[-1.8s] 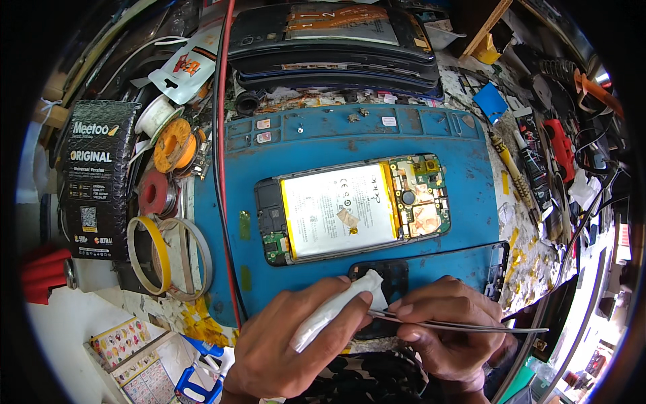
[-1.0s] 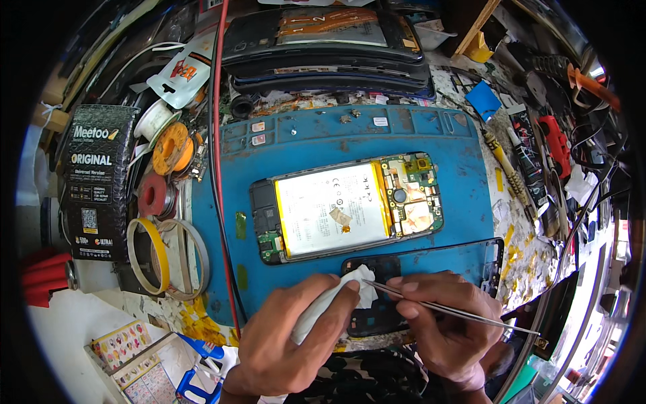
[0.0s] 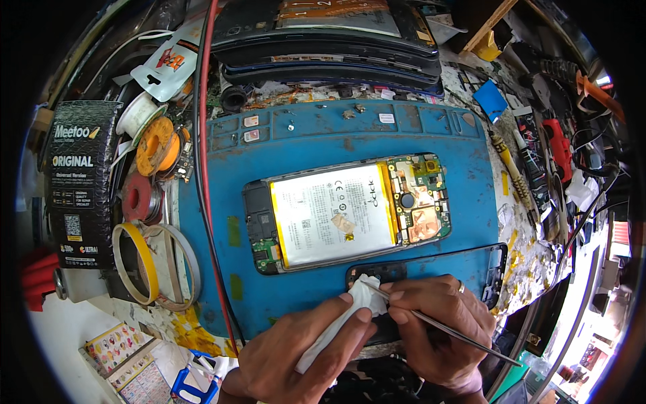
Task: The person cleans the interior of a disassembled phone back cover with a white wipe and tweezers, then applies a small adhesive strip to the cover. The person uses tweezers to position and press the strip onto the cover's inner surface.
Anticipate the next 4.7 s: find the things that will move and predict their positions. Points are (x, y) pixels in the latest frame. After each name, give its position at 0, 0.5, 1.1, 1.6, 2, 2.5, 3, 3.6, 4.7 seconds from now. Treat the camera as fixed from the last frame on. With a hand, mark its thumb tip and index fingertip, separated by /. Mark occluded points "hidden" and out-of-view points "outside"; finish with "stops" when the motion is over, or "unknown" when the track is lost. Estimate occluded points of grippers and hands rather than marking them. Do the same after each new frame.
white wipe: (346, 317) (356, 323) (355, 329) (356, 322) (356, 321) (357, 321) (358, 345) (373, 318) (366, 321)
metal tweezers: (441, 326) (468, 319) (477, 317) (461, 315) (456, 329) (457, 324) (478, 305) (466, 309) (455, 326)
left hand: (355, 330)/(363, 309) (352, 337)/(359, 325) (355, 347)/(364, 336) (353, 342)/(365, 323) (357, 344)/(365, 323) (354, 344)/(363, 325) (357, 367)/(361, 357) (361, 330)/(377, 330) (359, 340)/(377, 329)
right hand: (384, 310)/(394, 292) (402, 318)/(420, 301) (415, 324)/(438, 302) (397, 313)/(412, 292) (392, 319)/(405, 299) (395, 314)/(410, 292) (416, 322)/(430, 301) (404, 316)/(419, 294) (397, 320)/(405, 300)

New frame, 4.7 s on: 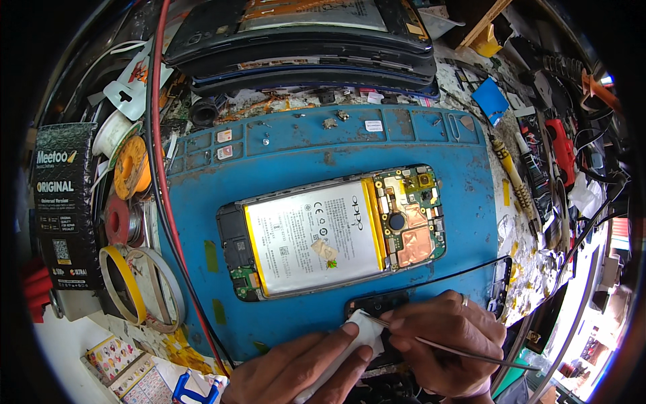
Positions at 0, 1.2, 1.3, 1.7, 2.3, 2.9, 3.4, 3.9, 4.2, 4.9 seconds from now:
white wipe: (355, 340) (363, 339) (363, 338) (364, 339) (366, 337) (367, 335) (378, 361) (367, 372) (355, 349) (356, 347)
metal tweezers: (447, 349) (460, 337) (458, 335) (455, 338) (457, 334) (454, 331) (475, 326) (477, 321) (473, 327) (464, 342)
left hand: (349, 357)/(366, 351) (359, 360)/(377, 348) (361, 360)/(376, 349) (360, 362)/(369, 348) (358, 362)/(371, 345) (355, 360)/(371, 346) (354, 383)/(369, 382) (352, 397)/(378, 388) (345, 368)/(352, 371) (352, 370)/(368, 361)
right hand: (387, 340)/(394, 325) (392, 335)/(403, 316) (391, 335)/(400, 315) (388, 336)/(394, 319) (394, 331)/(400, 317) (393, 327)/(401, 311) (418, 334)/(428, 314) (416, 329)/(427, 309) (405, 334)/(418, 315) (383, 341)/(395, 320)

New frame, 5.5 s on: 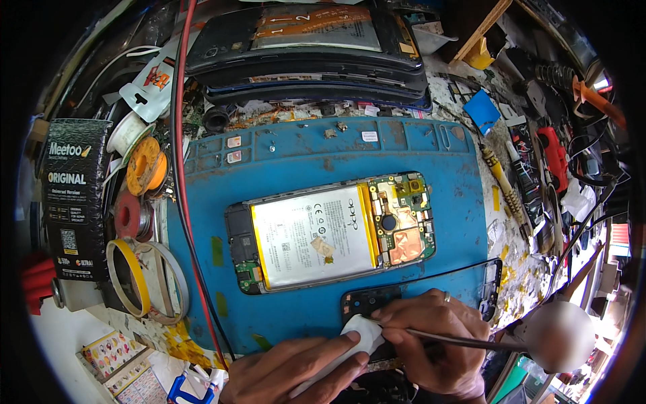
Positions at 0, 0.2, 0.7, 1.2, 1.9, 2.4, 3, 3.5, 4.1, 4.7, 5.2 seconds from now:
white wipe: (353, 342) (351, 340) hidden hidden hidden hidden hidden hidden hidden hidden (353, 366)
metal tweezers: (456, 341) (458, 338) hidden hidden hidden hidden hidden hidden hidden (454, 279) (510, 323)
left hand: (349, 369)/(365, 356) (347, 363)/(363, 352) (334, 348)/(341, 341) (331, 332)/(330, 318) (333, 328)/(336, 308) (337, 343)/(336, 337) (333, 343)/(334, 338) (328, 344)/(330, 340) (323, 345)/(328, 342) (313, 339)/(313, 337) (350, 368)/(363, 373)
right hand: (378, 331)/(390, 317) (380, 331)/(390, 318) (363, 333)/(358, 297) (371, 319)/(364, 291) (368, 300)/(365, 271) (376, 307)/(370, 275) (381, 312)/(375, 277) (386, 317)/(376, 279) (402, 326)/(379, 287) (404, 314)/(390, 282) (479, 342)/(482, 301)

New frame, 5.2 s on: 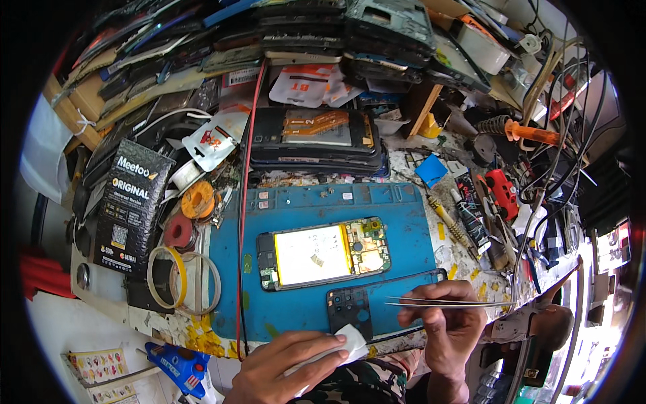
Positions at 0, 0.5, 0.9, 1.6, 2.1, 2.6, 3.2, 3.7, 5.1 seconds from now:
white wipe: (338, 348) (348, 320) (347, 321) (346, 323) (343, 345) (341, 337) (341, 337) (344, 337) (348, 340)
metal tweezers: (449, 303) (421, 303) (416, 307) (415, 319) (430, 319) (415, 325) (407, 333) (415, 329) (408, 333)
left hand: (336, 357)/(345, 347) (340, 339)/(351, 322) (340, 340)/(354, 323) (340, 341)/(354, 323) (339, 361)/(349, 348) (335, 353)/(346, 339) (334, 355)/(347, 338) (335, 357)/(346, 340) (339, 361)/(349, 347)
right hand: (425, 316)/(425, 291) (376, 310)/(376, 298) (370, 311)/(372, 296) (370, 313)/(371, 304) (383, 323)/(395, 307) (357, 328)/(366, 312) (356, 330)/(360, 312) (361, 327)/(370, 312) (357, 336)/(360, 317)

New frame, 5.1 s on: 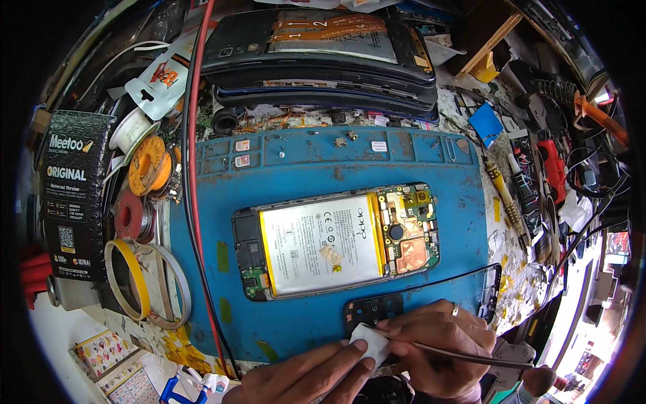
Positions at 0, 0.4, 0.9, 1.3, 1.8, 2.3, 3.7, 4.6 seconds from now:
white wipe: (366, 347) (371, 372) (368, 360) (366, 336) (367, 338) (374, 359) (374, 370) (370, 345)
metal tweezers: (450, 355) (474, 327) (468, 336) (449, 346) (446, 347) (466, 335) (464, 329) (448, 350)
left hand: (354, 369)/(370, 364) (352, 398)/(360, 396) (350, 382)/(358, 378) (348, 358)/(360, 351) (347, 360)/(359, 351) (351, 383)/(366, 374) (353, 392)/(362, 395) (353, 363)/(365, 357)
right hand: (380, 347)/(390, 332) (422, 334)/(431, 317) (417, 341)/(427, 321) (392, 334)/(403, 320) (397, 325)/(399, 320) (420, 334)/(428, 322) (425, 330)/(433, 314) (389, 334)/(401, 324)

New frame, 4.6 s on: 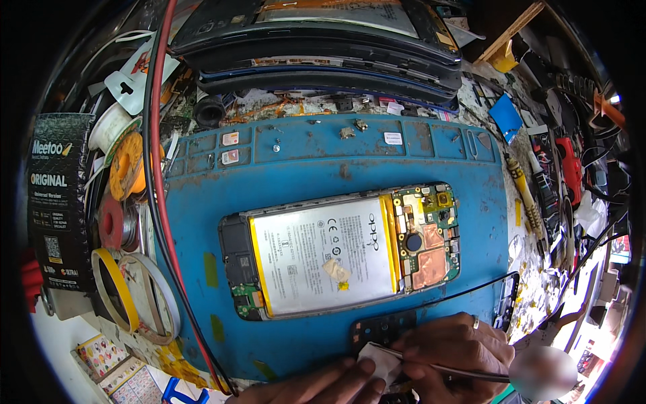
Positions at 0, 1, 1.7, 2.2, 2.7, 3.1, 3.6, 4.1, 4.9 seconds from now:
white wipe: (378, 365) (378, 378) (370, 380) (189, 354) (207, 289) (209, 297) (209, 299) (207, 302) (198, 364)
metal tweezers: (462, 373) (480, 356) (497, 361) (528, 260) (552, 228) (543, 254) stops
left hand: (359, 383)/(372, 379) (359, 392)/(378, 390) (356, 396)/(365, 396) (187, 386)/(174, 376) (208, 337)/(196, 297) (203, 343)/(186, 325) (201, 350)/(188, 337) (191, 351)/(174, 334) (325, 397)/(287, 384)
right hand: (401, 358)/(415, 349) (403, 361)/(419, 348) (446, 375)/(456, 349) (519, 294)/(522, 281) (556, 245)/(566, 240) unknown

